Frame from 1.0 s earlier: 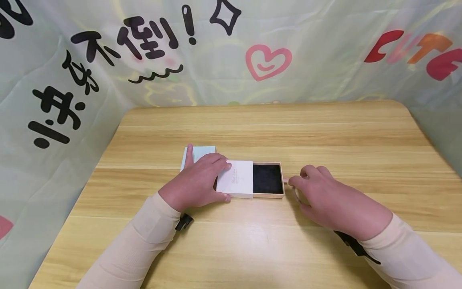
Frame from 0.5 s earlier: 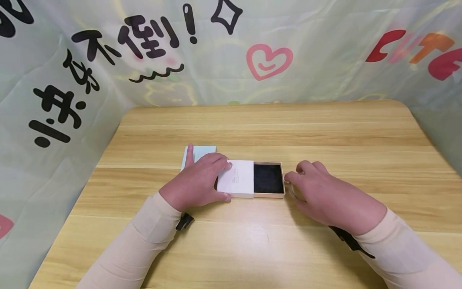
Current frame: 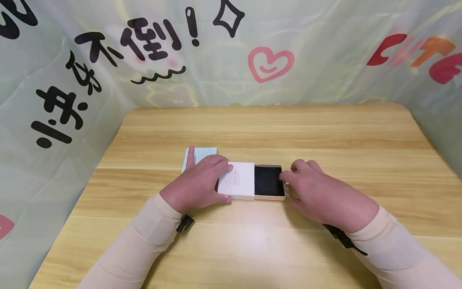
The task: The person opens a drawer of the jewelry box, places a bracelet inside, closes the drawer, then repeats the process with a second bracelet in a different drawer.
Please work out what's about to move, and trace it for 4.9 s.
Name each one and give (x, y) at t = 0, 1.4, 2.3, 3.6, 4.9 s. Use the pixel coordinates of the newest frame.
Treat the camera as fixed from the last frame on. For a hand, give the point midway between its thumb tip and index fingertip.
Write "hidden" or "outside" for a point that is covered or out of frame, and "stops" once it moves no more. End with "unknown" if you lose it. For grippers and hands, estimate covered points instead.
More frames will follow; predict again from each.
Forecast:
pale translucent bangle bracelet: (287, 190) (273, 184) (265, 181) (258, 179) (264, 179)
right hand: (290, 193) (276, 187) (269, 185) (265, 182) (276, 180)

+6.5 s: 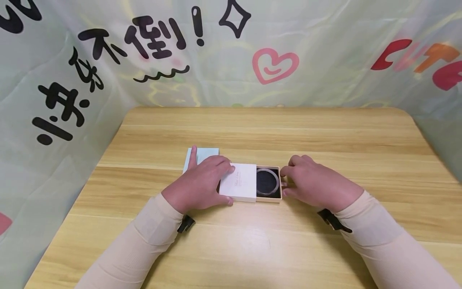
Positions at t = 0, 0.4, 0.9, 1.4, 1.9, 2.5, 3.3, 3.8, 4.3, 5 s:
right hand: (286, 189) (284, 189) (281, 189) (279, 188) (277, 189) (274, 188) (265, 189) (264, 190) (258, 187) (260, 186)

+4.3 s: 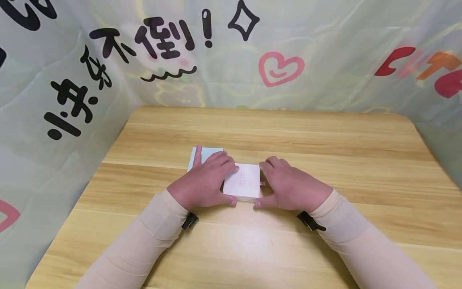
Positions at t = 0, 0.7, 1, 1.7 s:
white jewelry box with sliding drawer: (242, 181) (244, 180) (248, 173) (250, 168)
left hand: (241, 187) (240, 183) (245, 176) (247, 170)
right hand: (262, 187) (264, 186) (268, 178) (268, 172)

